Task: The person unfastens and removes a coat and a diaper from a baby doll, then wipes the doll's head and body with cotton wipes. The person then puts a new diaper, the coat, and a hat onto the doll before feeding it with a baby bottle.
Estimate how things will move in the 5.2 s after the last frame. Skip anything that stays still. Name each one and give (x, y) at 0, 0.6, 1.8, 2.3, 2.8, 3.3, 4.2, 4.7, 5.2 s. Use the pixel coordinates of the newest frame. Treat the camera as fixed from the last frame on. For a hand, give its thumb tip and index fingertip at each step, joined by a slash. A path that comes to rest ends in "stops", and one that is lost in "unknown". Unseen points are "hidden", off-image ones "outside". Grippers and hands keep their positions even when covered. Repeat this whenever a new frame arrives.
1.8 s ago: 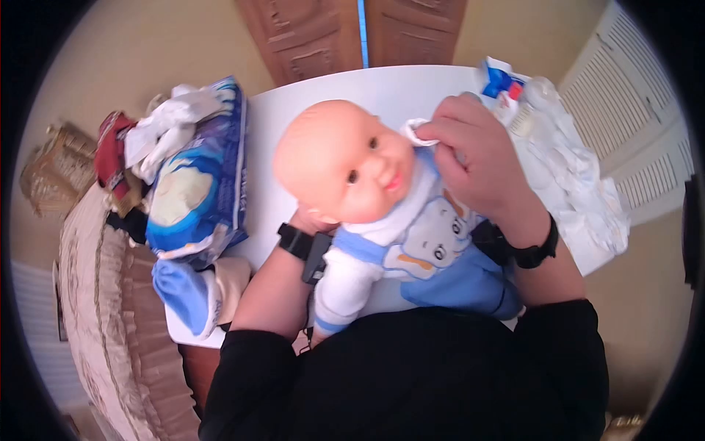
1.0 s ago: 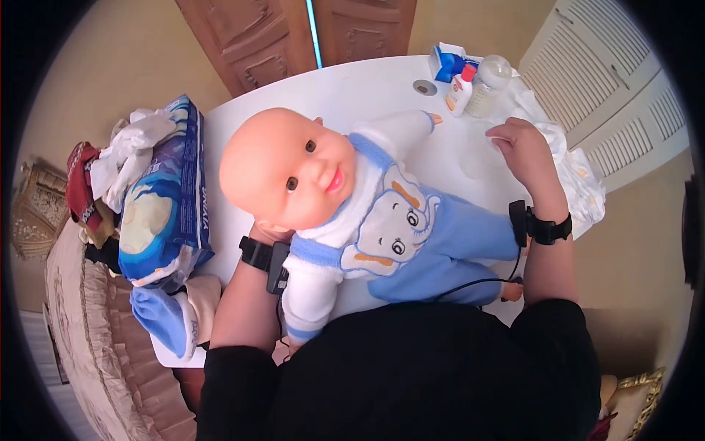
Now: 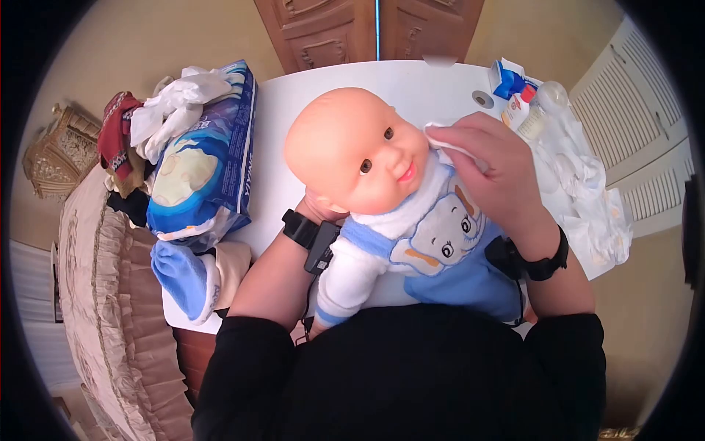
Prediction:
baby doll in blue and white outfit: (427, 223) (423, 220) hidden (415, 229) (415, 230) (413, 233) (373, 239) (398, 192) (400, 175)
white cotton wipe: (441, 137) (435, 153) (379, 226) (411, 154) (398, 170) (387, 185) (362, 180) (343, 217) (336, 201)
left hand: (358, 140)/(376, 112) (359, 126)/(383, 113) unknown
right hand: (455, 154)/(433, 137) (450, 171)/(436, 153) (409, 250)/(377, 239) (434, 181)/(418, 154) (420, 204)/(404, 180) (418, 201)/(389, 185) (392, 215)/(354, 194) (372, 263)/(341, 244) (366, 230)/(351, 218)

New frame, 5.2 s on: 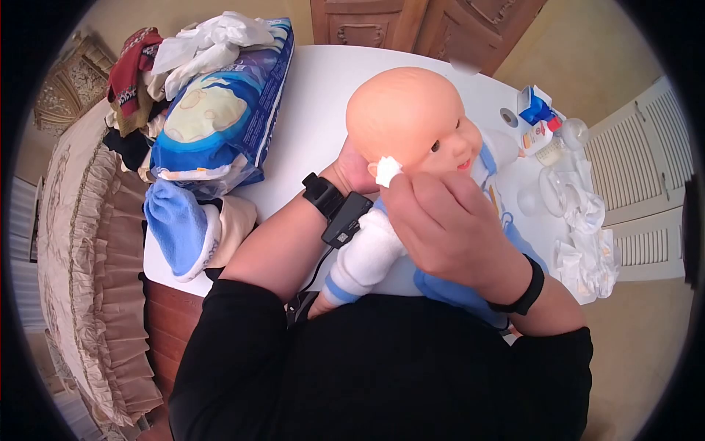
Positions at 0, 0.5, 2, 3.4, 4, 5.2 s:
baby doll in blue and white outfit: (446, 163) (442, 178) (469, 214) hidden hidden (432, 214)
white cotton wipe: (388, 171) (395, 187) (510, 172) (477, 126) (483, 135) (465, 174)
left hand: (402, 96)/(455, 113) (392, 102)/(433, 105) (377, 119)/(425, 112) unknown
right hand: (411, 207)/(400, 191) (415, 226)/(402, 207) (519, 192)/(516, 171) (477, 110)/(457, 109) (486, 142)/(479, 136) (460, 214)/(460, 201)

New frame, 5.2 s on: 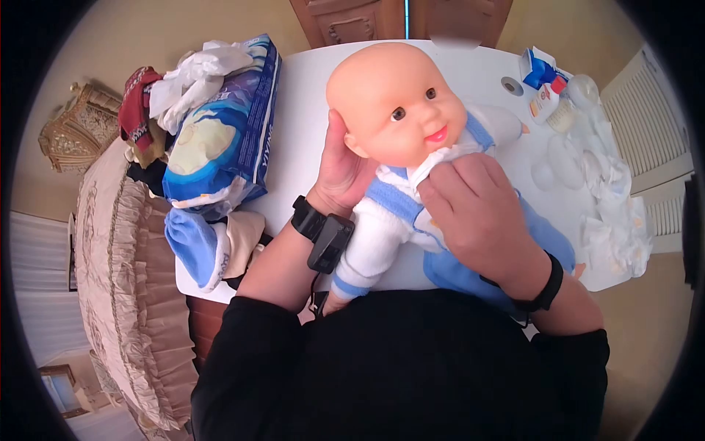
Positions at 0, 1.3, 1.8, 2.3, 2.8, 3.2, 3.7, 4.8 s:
baby doll in blue and white outfit: (416, 207) (456, 192) (434, 202) (409, 213) (394, 215) (388, 215) (393, 212) (407, 219)
white cotton wipe: (438, 160) (573, 166) (483, 150) (403, 172) (365, 143) (379, 166) (378, 160) (389, 163)
right hand: (439, 205)/(436, 191) (581, 178)/(573, 161) (511, 183)/(486, 157) (427, 194)/(411, 185) (395, 184)/(389, 169) (408, 202)/(393, 189) (409, 196)/(391, 176) (418, 191)/(395, 169)

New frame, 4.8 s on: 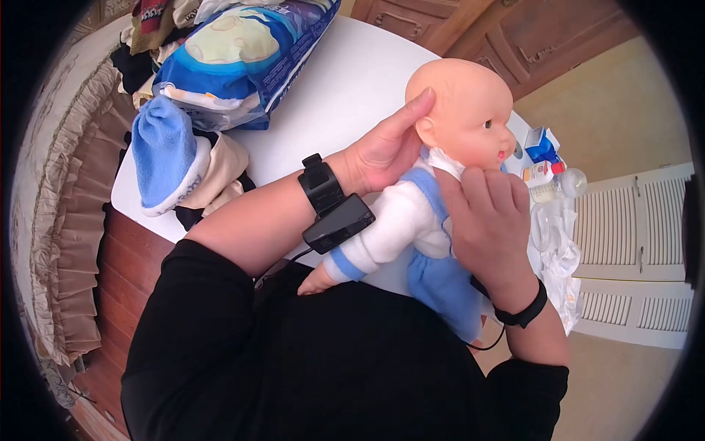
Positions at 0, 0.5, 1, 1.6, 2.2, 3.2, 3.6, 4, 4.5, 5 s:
baby doll in blue and white outfit: (435, 218) (450, 221) (456, 221) (461, 221) (454, 204) (448, 208) (445, 209) (453, 207) (459, 193) (465, 201)
white cotton wipe: (444, 163) (464, 178) (560, 147) (517, 169) (458, 245) (511, 199) (539, 176) (516, 177) (479, 220) (418, 243)
right hand: (458, 199)/(448, 171) (481, 213)/(465, 183) (549, 187)/(554, 149) (516, 201)/(513, 171) (479, 258)/(461, 248) (518, 212)/(509, 196) (538, 205)/(544, 174) (521, 193)/(516, 171) (493, 247)/(490, 221) (430, 269)/(420, 249)

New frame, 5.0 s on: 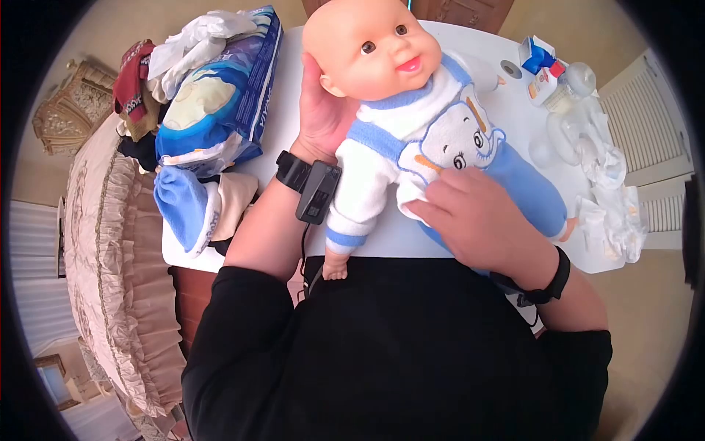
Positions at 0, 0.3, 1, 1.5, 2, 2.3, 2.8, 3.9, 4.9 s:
baby doll in blue and white outfit: (446, 138) (443, 131) (443, 132) (450, 132) (447, 136) (446, 139) hidden (428, 123) (453, 147)
white cotton wipe: (411, 198) (410, 170) (432, 196) (573, 139) (527, 175) (508, 166) (524, 224) (510, 228) (511, 231)
right hand: (435, 221)/(415, 204) (436, 191)/(416, 172) (459, 226)/(451, 223) (582, 154)/(572, 137) (543, 200)/(528, 176) (534, 189)/(515, 169) (539, 244)/(528, 230) (517, 230)/(504, 223) (510, 230)/(495, 224)

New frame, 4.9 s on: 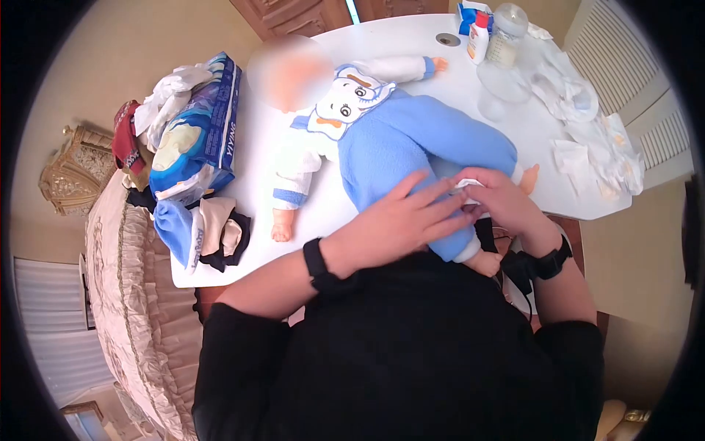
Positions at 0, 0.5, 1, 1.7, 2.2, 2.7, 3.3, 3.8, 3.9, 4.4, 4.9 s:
baby doll in blue and white outfit: (369, 123) (402, 114) (389, 106) (377, 108) (376, 104) (374, 108) (362, 154) (370, 123) (373, 123) (364, 128) (369, 132)
white cotton wipe: (467, 190) (448, 172) (412, 156) (456, 187) (438, 175) (467, 176) (437, 152) (399, 144) (404, 147) (421, 169) (424, 171)
left hand: (429, 240)/(467, 221) (395, 184)/(376, 143) (303, 148)/(333, 118) (371, 240)/(379, 191) (358, 237)/(363, 188) (347, 232)/(388, 210) (442, 96)/(426, 54) (340, 53)/(363, 50) (337, 53)/(362, 51) (336, 54)/(359, 52) (363, 58)/(372, 51)
right hand: (465, 189)/(449, 187) (468, 194)/(451, 171) (429, 186)/(412, 163) (476, 206)/(456, 188) (452, 192)/(436, 173) (481, 176)/(470, 156) (449, 168)/(438, 154) (422, 166)/(402, 151) (427, 169)/(410, 158) (431, 180)/(419, 174) (433, 180)/(420, 177)

